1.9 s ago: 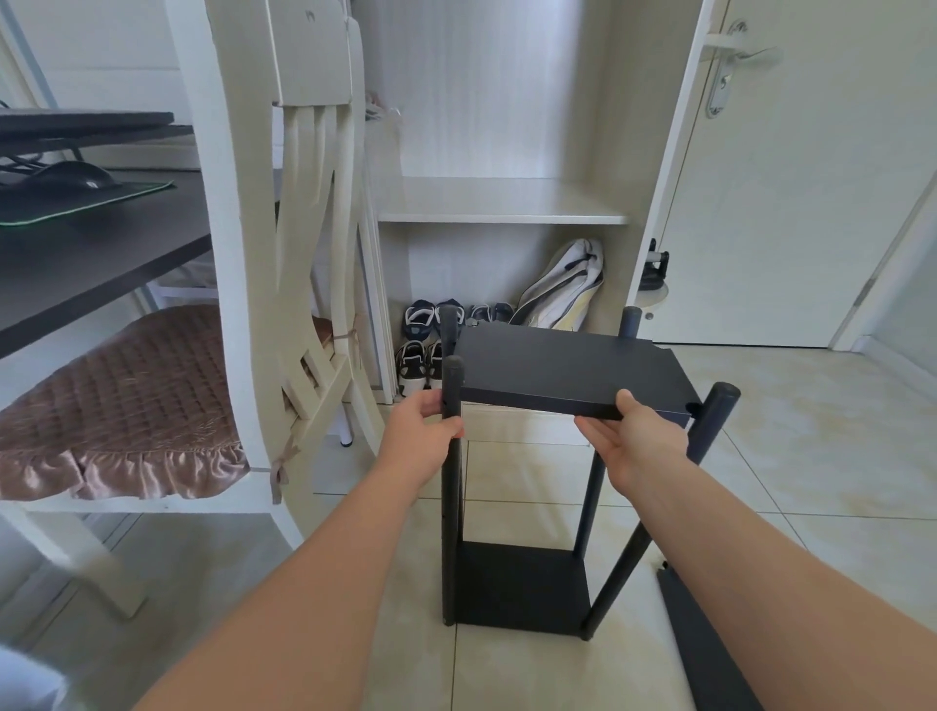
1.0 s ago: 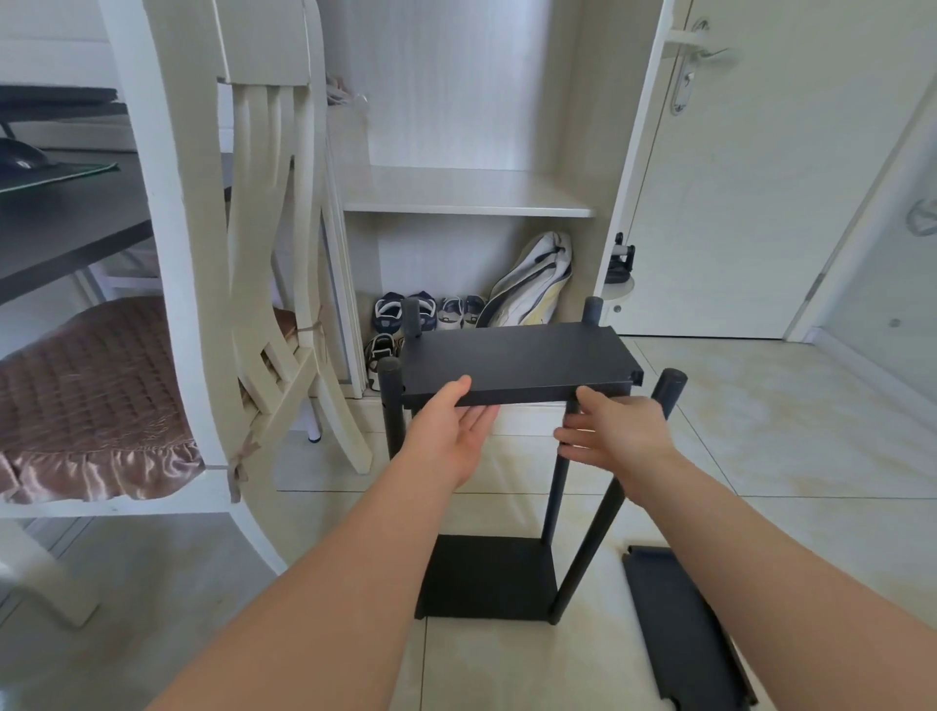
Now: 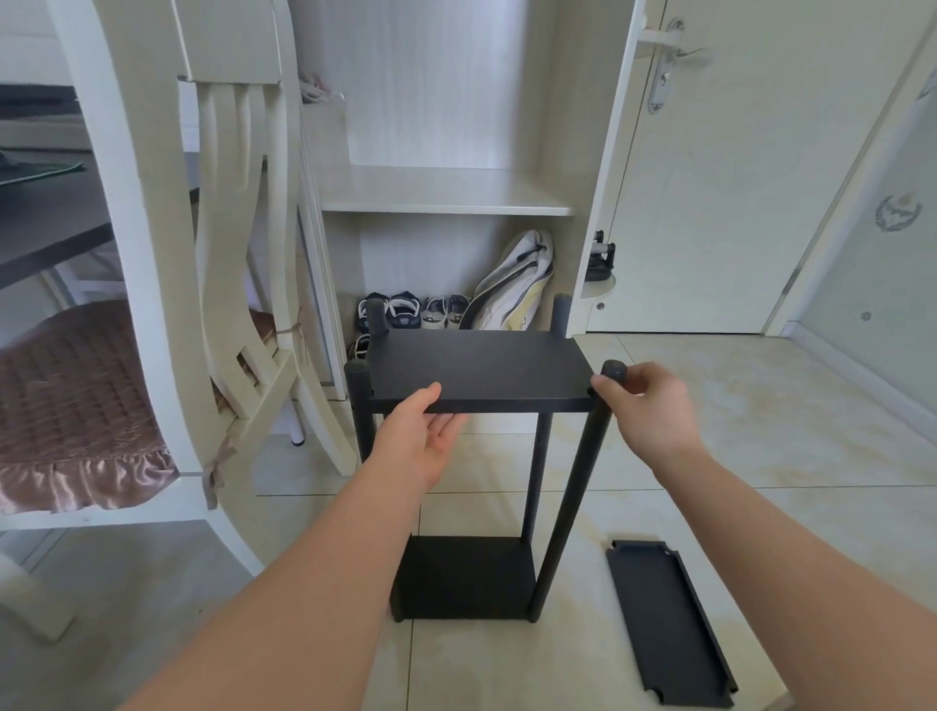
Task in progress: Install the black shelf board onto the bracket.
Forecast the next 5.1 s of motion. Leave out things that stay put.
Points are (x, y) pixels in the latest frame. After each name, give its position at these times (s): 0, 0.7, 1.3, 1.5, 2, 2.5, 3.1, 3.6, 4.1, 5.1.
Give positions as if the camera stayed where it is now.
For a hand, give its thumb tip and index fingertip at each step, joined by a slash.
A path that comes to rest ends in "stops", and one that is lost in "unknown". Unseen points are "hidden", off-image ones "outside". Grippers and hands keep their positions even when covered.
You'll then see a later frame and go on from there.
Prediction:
black shelf board: (480, 369) (477, 369) (495, 358) (489, 358) (485, 358) (491, 360) (498, 364) (498, 363) (495, 365) (504, 406)
black four-pole rack frame: (471, 481) (472, 473) (484, 465) (478, 461) (473, 467) (479, 466) (488, 469) (487, 470) (476, 467) (489, 467)
left hand: (449, 393)/(440, 392) (443, 391)/(439, 390) (465, 381)/(460, 378) (460, 378)/(456, 375) (457, 376)/(454, 374) (460, 378)/(456, 375) (470, 382)/(463, 380) (468, 378)/(464, 379) (387, 404)/(375, 392) (467, 425)/(463, 443)
right hand: (598, 374)/(611, 378) (572, 311)/(546, 305) (595, 304)/(584, 297) (615, 311)/(598, 305) (604, 385)/(609, 408) (643, 362)/(644, 366) (627, 403)/(630, 419) (541, 382)/(535, 396) (531, 387)/(526, 399) (538, 436)/(536, 441)

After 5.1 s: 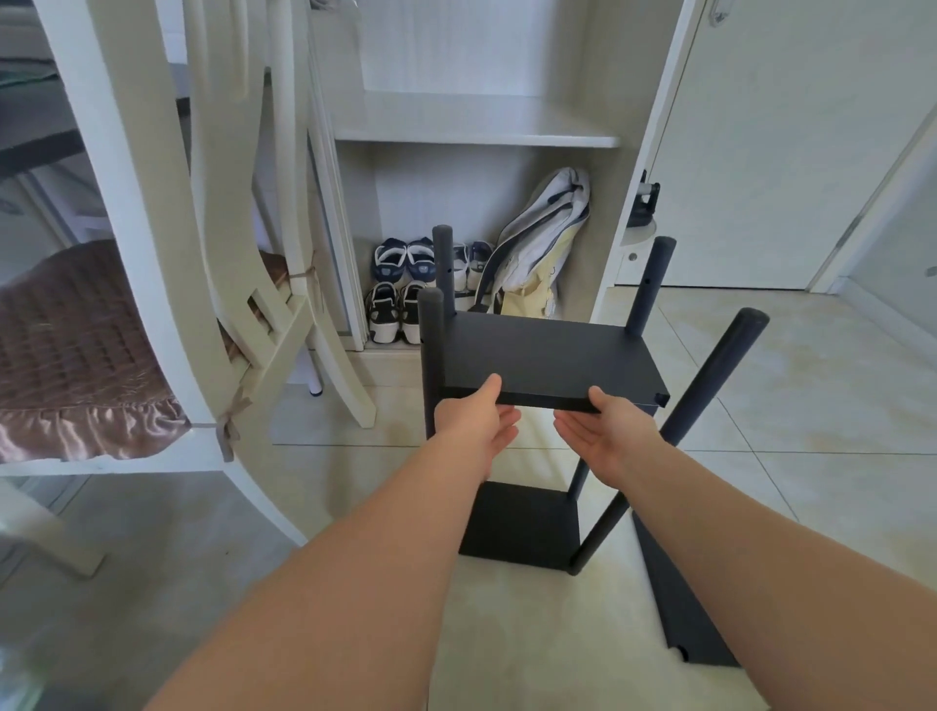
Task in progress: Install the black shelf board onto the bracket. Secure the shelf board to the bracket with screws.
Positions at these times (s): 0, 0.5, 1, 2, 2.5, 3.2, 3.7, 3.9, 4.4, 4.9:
black shelf board: (545, 361) (538, 433) (532, 454) (538, 438) (538, 434) (559, 397) (575, 450) (578, 456) (572, 473) (566, 448)
black four-pole rack frame: (530, 437) (530, 437) (530, 437) (533, 421) (532, 420) (564, 400) (599, 428) (584, 435) (569, 444) (569, 441)
left hand: (503, 381)/(498, 400) (495, 463)/(483, 470) (495, 484)/(492, 505) (462, 441)/(446, 438) (461, 443)/(450, 444) (498, 371)/(481, 353) (558, 409)/(549, 378) (571, 421)/(562, 385) (596, 415)/(562, 415) (577, 436)/(559, 438)
right hand: (583, 395)/(578, 400) (564, 468)/(559, 472) (559, 488)/(556, 495) (572, 474)/(564, 479) (571, 468)/(566, 472) (628, 430)/(627, 429) (657, 404)/(654, 364) (655, 410)/(649, 397) (666, 445)/(659, 448) (664, 450)/(657, 448)

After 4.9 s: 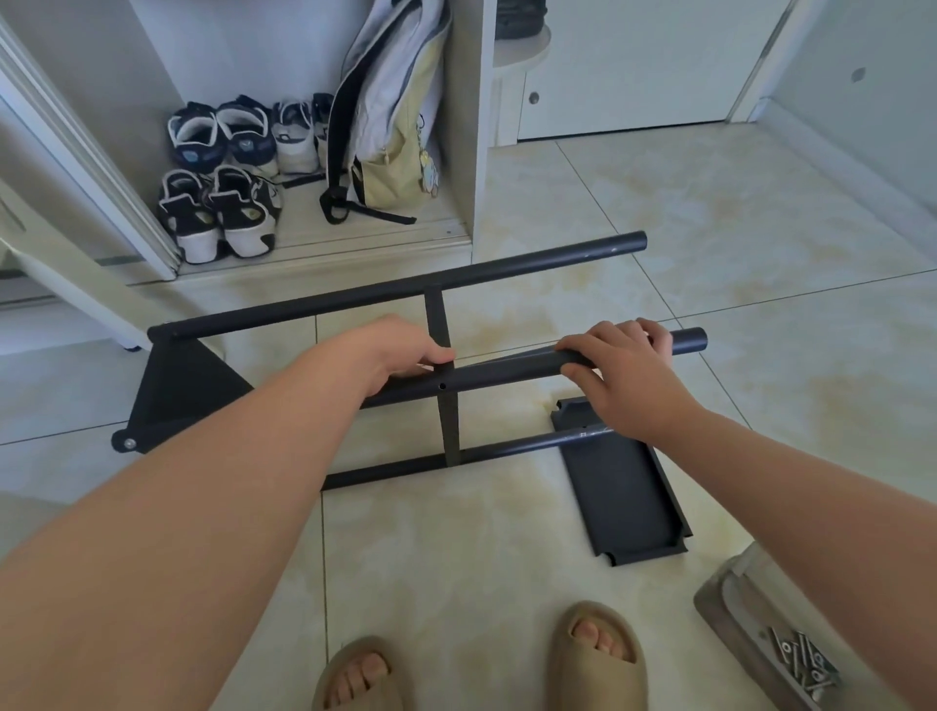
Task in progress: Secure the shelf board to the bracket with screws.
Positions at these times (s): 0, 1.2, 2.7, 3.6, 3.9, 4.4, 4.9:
black shelf board: (444, 375) (421, 387) (530, 397) (449, 402) (430, 400) (440, 395) (440, 399)
black four-pole rack frame: (427, 375) (401, 390) (497, 398) (425, 404) (407, 403) (412, 399) (409, 386)
black tray-like shelf panel: (621, 484) (621, 484) (706, 486) (719, 471) stops
left hand: (454, 357)/(433, 361) (423, 372)/(398, 370) (553, 380)/(536, 378) (458, 393)/(447, 397) (430, 392)/(425, 392) (441, 382)/(434, 379) (440, 359)/(410, 335)
right hand: (567, 359)/(560, 354) (534, 373)/(522, 370) (672, 381)/(653, 370) (569, 399)/(559, 393) (543, 394)/(533, 389) (554, 383)/(543, 378) (569, 403)/(565, 360)

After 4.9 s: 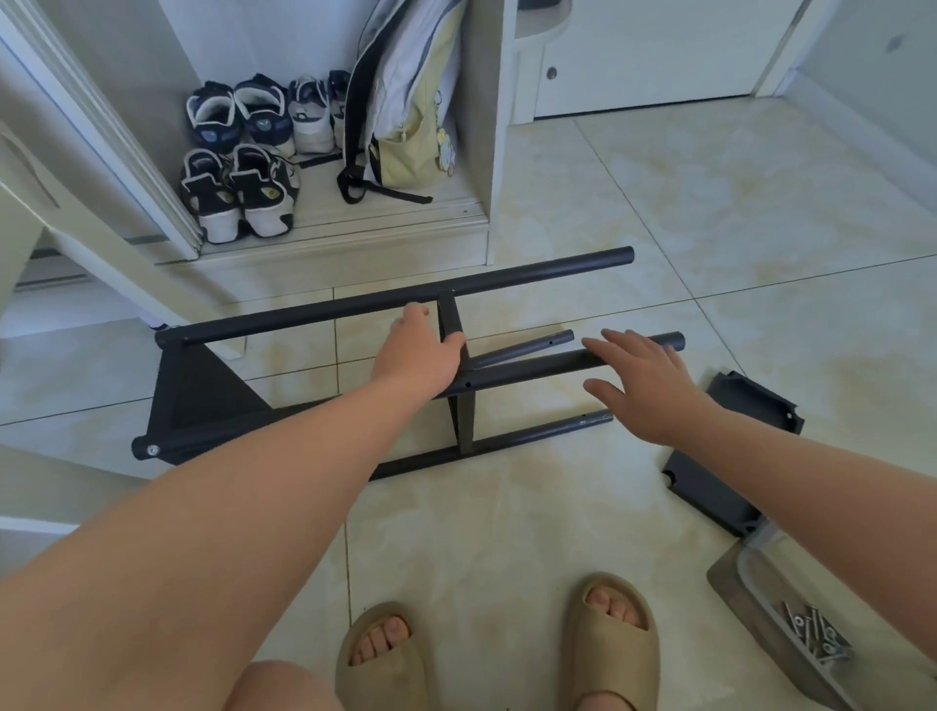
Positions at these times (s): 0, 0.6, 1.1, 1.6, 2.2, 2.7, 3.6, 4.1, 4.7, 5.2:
translucent plastic box of screws: (817, 619) (817, 619) (819, 625) (706, 555) (753, 520) (759, 524) (735, 533) stops
silver screw: hidden hidden hidden hidden hidden hidden (565, 377) (471, 382) (464, 384) (462, 384)
left hand: (460, 333)/(430, 310) (716, 511)/(693, 486) (765, 546)/(744, 542) (658, 504)/(649, 511) (698, 469)/(690, 472) (700, 468)/(692, 472) (495, 405)/(478, 415) (440, 347)/(419, 377) (460, 356)/(452, 382) (462, 356)/(450, 381)
right hand: (587, 377)/(584, 335) (814, 514)/(797, 496) (819, 587)/(805, 573) (751, 551)/(737, 516) (731, 532)/(726, 505) (718, 523)/(708, 515) (587, 368)/(574, 370) (494, 379)/(487, 382) (479, 382)/(471, 389) (472, 384)/(471, 387)

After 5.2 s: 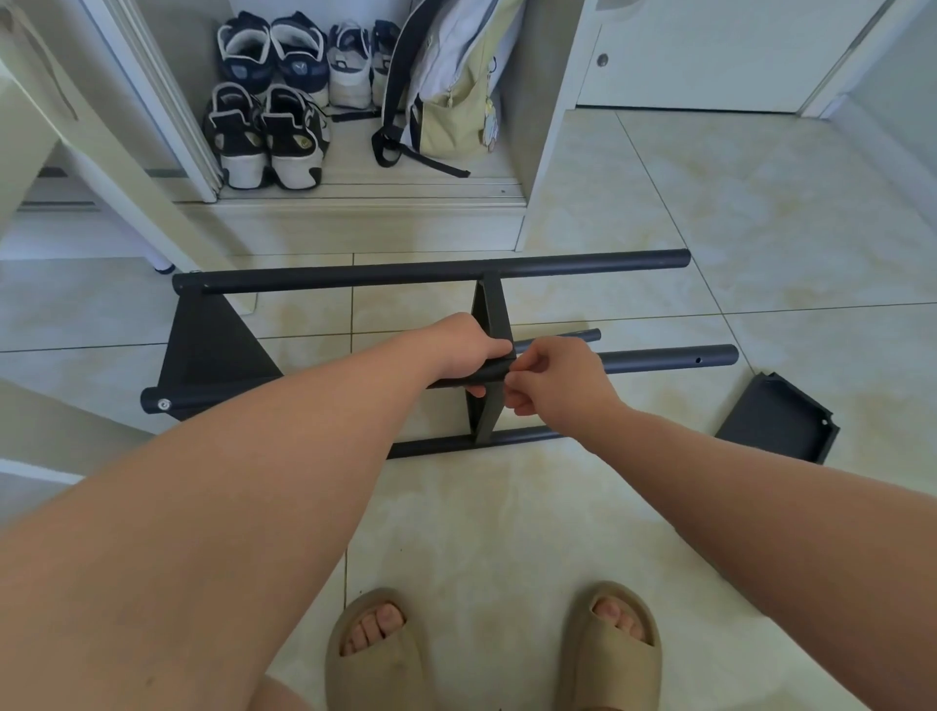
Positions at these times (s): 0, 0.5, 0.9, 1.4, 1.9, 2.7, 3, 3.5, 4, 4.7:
translucent plastic box of screws: (739, 556) (739, 556) (739, 556) (739, 556) (739, 556) (739, 556) (739, 556) (762, 550) (773, 554) (786, 554)
silver screw: (508, 374) (511, 370) (515, 362) (519, 353) (520, 362) (516, 383) stops
left hand: (508, 343)/(488, 368) (508, 342)/(495, 371) (518, 346)/(499, 376) (513, 347)/(501, 373) (510, 356)/(496, 368) (717, 395)/(699, 401) (733, 505)/(713, 475) (712, 495)/(705, 483) (714, 498)/(713, 488) (721, 502)/(711, 486)
right hand: (517, 374)/(516, 378) (514, 374)/(520, 378) (518, 374)/(516, 383) (508, 373)/(531, 360) (514, 377)/(527, 372) (770, 481)/(767, 428) (807, 548)/(798, 521) (774, 564)/(756, 551) (754, 547)/(744, 534) (728, 548)/(721, 542)

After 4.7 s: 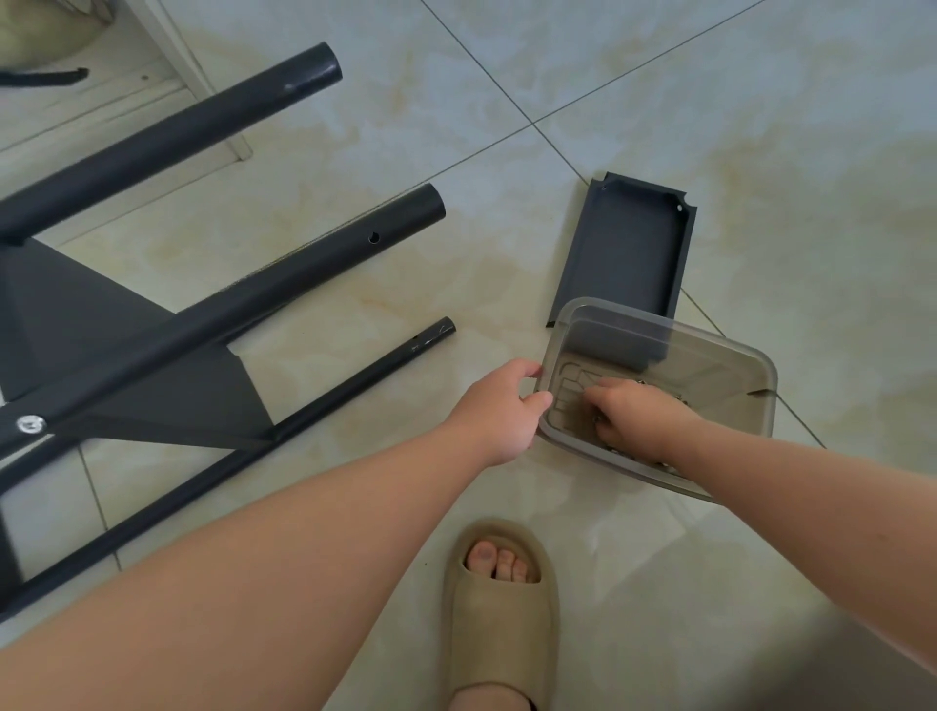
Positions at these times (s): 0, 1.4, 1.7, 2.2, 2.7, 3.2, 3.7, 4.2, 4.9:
black four-pole rack frame: (161, 340) (161, 340) (185, 376) (201, 373) (240, 378) (237, 393) stops
translucent plastic box of screws: (654, 399) (550, 480) stops
silver screw: (31, 425) (28, 423) (77, 410) (113, 427) (171, 443) (141, 475) stops
left hand: (545, 386)/(540, 365) outside outside (66, 421)/(113, 410) (128, 432)/(174, 415) (151, 460)/(187, 448) (152, 420)/(163, 423) (155, 433)/(180, 434) (161, 429)/(196, 430)
right hand: (595, 420)/(588, 414) outside (21, 427)/(109, 397) (80, 433)/(154, 425) (125, 453)/(181, 386) (99, 491)/(79, 276) (99, 485)/(80, 275) (92, 487)/(80, 277) (99, 483)/(80, 277)

